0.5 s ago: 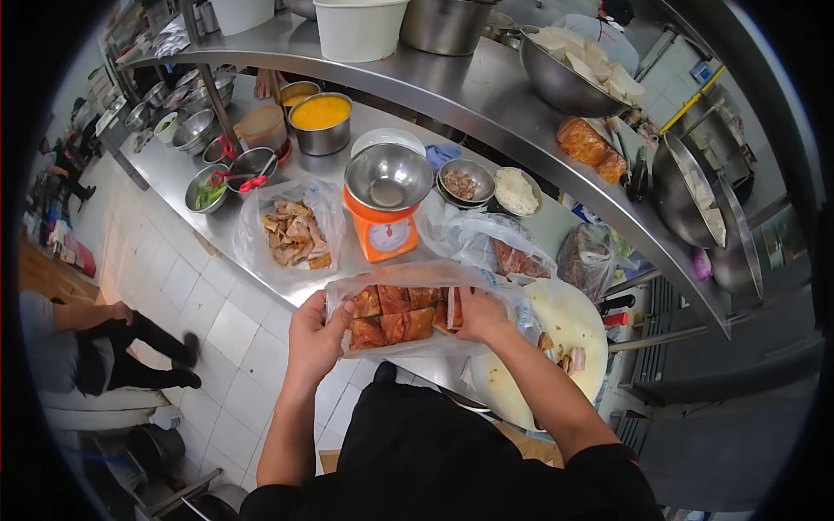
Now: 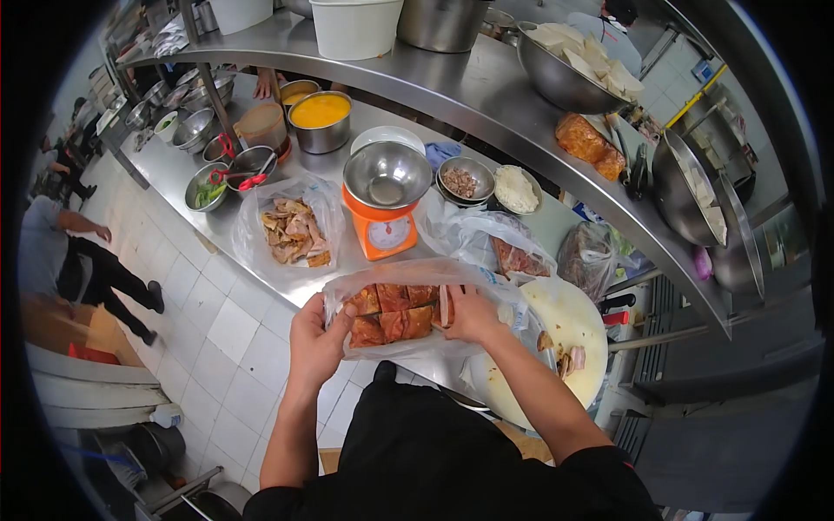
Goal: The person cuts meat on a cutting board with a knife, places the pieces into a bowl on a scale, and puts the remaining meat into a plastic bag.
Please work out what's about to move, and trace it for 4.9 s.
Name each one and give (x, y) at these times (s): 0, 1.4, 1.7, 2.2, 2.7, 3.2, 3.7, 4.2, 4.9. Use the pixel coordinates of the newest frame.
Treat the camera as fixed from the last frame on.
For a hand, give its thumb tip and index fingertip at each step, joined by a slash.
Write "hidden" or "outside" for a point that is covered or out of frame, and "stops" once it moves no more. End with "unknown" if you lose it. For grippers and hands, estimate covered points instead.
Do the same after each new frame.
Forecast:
cleaver with dark handle: hidden (551, 349) (541, 346) (607, 387) (609, 411) (607, 401) (569, 387) (562, 355) (579, 389)
handful of browned meat pieces: (551, 349) (551, 349) (551, 349) (554, 363) (551, 366) (533, 372) (547, 340) (299, 194) hidden
pink fatty meat scraps: (576, 357) (576, 357) (576, 357) (576, 357) (584, 372) hidden hidden hidden hidden
left hand: (351, 303)/(349, 297) (313, 276)/(296, 253) (519, 378)/(533, 354) (567, 379)/(582, 340) (567, 392)/(576, 359) (562, 393)/(562, 347) (568, 357)/(568, 328) (264, 167)/(302, 166) (506, 260)/(505, 255)
right hand: (445, 325)/(454, 273) (421, 352)/(414, 323) (527, 395)/(545, 367) (602, 407)/(596, 410) (607, 427)/(602, 432) (606, 422)/(604, 427) (557, 415)/(556, 416) (575, 396)/(569, 395) (571, 426)/(587, 404)

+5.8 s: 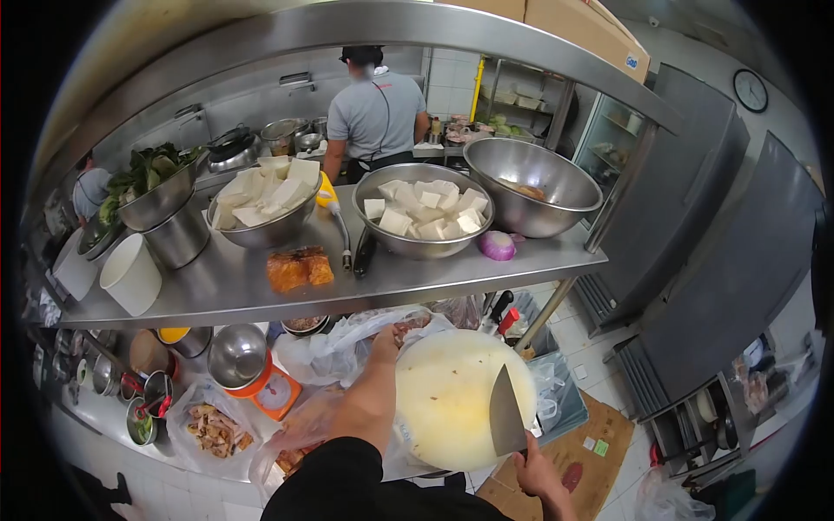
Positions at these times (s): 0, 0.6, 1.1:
white plastic bag of reddish meat: (397, 327) (367, 330) (440, 374)
left hand: (396, 323)/(400, 319) (365, 320)/(368, 318) (459, 390)/(453, 371)
right hand: (516, 454)/(529, 429) (523, 443)/(529, 417) (519, 397)/(543, 352)

